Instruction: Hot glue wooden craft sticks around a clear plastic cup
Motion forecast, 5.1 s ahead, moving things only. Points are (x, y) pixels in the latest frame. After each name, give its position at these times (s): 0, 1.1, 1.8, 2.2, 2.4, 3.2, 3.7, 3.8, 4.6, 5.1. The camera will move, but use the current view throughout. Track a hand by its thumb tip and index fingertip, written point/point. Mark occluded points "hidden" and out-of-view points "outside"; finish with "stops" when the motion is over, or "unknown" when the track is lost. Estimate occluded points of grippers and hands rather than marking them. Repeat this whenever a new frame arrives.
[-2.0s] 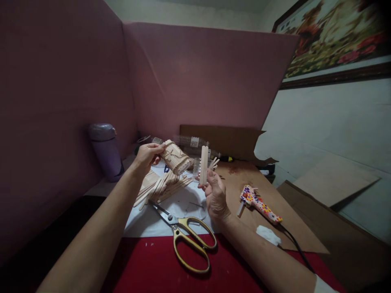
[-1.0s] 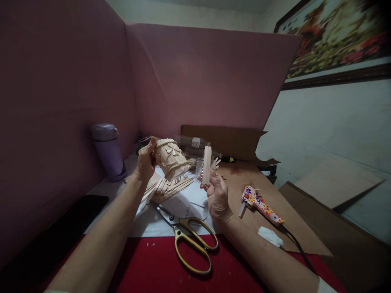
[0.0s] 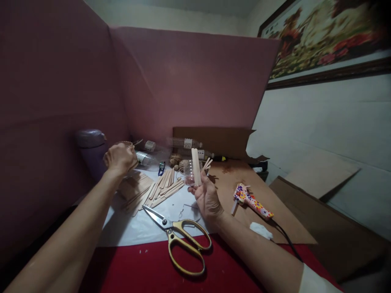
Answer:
decorated craft-stick pot: (125, 156) (121, 164) stops
clear plastic cup with craft sticks glued on: (194, 172) (190, 173) (183, 178) (189, 182) (189, 182) (188, 185) stops
left hand: (134, 147)/(131, 151) (176, 151)/(173, 151) (191, 178)/(184, 164) (198, 187)/(192, 168) (199, 189)/(193, 168) (201, 193)/(195, 173) stops
right hand: (202, 171)/(195, 172) (197, 174)/(192, 171) (198, 174)/(195, 166) (193, 177)/(191, 180) (192, 177)/(193, 183) stops

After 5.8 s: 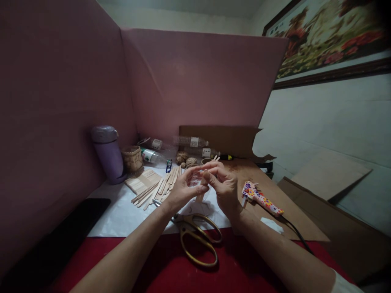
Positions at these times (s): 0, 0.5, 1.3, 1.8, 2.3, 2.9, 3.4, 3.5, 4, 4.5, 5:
clear plastic cup with craft sticks glued on: (197, 181) (197, 181) (197, 185) (198, 184) (198, 185) (197, 186) (194, 185) (194, 185) (191, 181) (194, 173) (196, 171)
left hand: (210, 188)/(206, 168) (206, 182)/(201, 170) (207, 182)/(204, 183) (207, 182)/(205, 181) (208, 183)/(206, 182) (203, 179)/(200, 178) (196, 172)/(194, 174) (195, 171)/(192, 173) (190, 166)/(187, 169) (191, 165)/(190, 168) (198, 170)/(199, 173)
right hand: (204, 172)/(203, 181) (203, 171)/(203, 179) (203, 172)/(202, 180) (203, 172)/(201, 180) (202, 173)/(201, 180) (210, 166)/(201, 172) (204, 168)/(198, 172) (202, 169)/(198, 172) (192, 179)/(186, 176) (198, 172)/(192, 168) (201, 168)/(194, 171)

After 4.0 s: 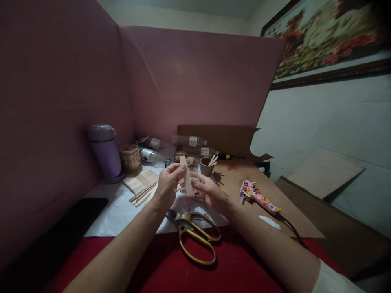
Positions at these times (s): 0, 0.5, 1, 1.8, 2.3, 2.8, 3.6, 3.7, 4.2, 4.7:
clear plastic cup with craft sticks glued on: (189, 180) (193, 172) (195, 170) (193, 173) (191, 171) (190, 167) (191, 168) (191, 168) (193, 172) (183, 170)
floral hot glue gun: (254, 195) (254, 195) (254, 195) (254, 195) (254, 195) (254, 195) (257, 174) (267, 168) (245, 169) (201, 167)
left hand: (188, 165)/(186, 168) (190, 163)/(188, 167) (197, 169)/(198, 172) (197, 170)/(194, 174) (192, 167)/(192, 169) (187, 164)/(189, 167) (187, 163)/(190, 167) (188, 164)/(190, 168) (194, 168)/(194, 171) (181, 164)/(184, 166)
right hand: (191, 178)/(185, 175) (197, 171)/(191, 167) (200, 166)/(192, 170) (197, 168)/(190, 177) (201, 168)/(193, 174) (225, 161)/(222, 163) (255, 182)/(264, 187) (261, 181)/(272, 184) (240, 182)/(243, 193) (197, 183)/(205, 200)

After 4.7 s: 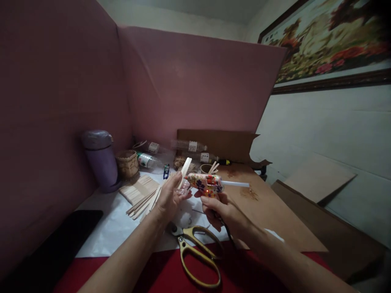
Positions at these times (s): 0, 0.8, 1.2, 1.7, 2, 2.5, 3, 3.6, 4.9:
clear plastic cup with craft sticks glued on: (184, 179) (189, 183) (187, 185) (188, 190) (188, 192) (188, 195) (187, 196) (187, 195) hidden
floral hot glue gun: (207, 183) (209, 195) (208, 194) (205, 207) (203, 210) (203, 211) (202, 213) (203, 212) (208, 207)
left hand: (183, 173)/(185, 175) (187, 175)/(190, 177) (186, 176)/(189, 179) (187, 176)/(190, 186) unknown
right hand: (200, 197)/(209, 215) (206, 203)/(210, 228) (205, 201)/(208, 227) (207, 215)/(204, 210) (208, 217)/(204, 209) (213, 210)/(204, 204) (208, 211)/(204, 206) (211, 210)/(204, 204) (210, 213)/(206, 205)

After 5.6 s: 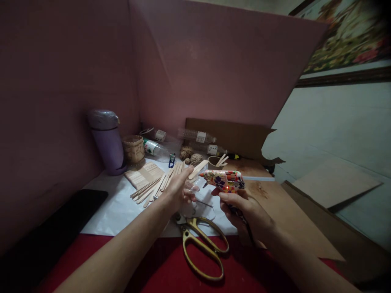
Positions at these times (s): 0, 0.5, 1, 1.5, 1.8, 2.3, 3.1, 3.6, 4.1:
left hand: (193, 166)/(196, 175) (196, 171)/(197, 185) (196, 170)/(198, 184) (193, 170)/(197, 183) (195, 169)/(199, 184) stops
right hand: (219, 191)/(219, 201) (220, 189)/(221, 198) (218, 190)/(222, 204) (217, 192)/(225, 211) (215, 195)/(222, 210) (215, 196)/(222, 210) (213, 196)/(225, 215) (214, 196)/(224, 213) (214, 195)/(224, 210)

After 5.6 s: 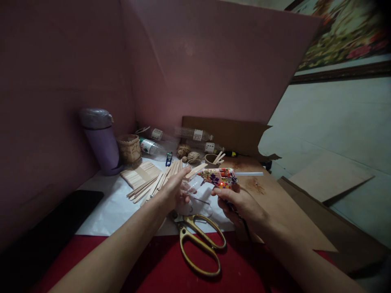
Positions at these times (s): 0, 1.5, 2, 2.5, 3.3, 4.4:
floral hot glue gun: (219, 177) (222, 175) (223, 174) (223, 173) (224, 172) (230, 168)
right hand: (213, 188)/(221, 201) (217, 185)/(216, 194) (217, 184)/(217, 194) (217, 184)/(218, 192) (218, 183)/(221, 192) (222, 177)/(218, 183)

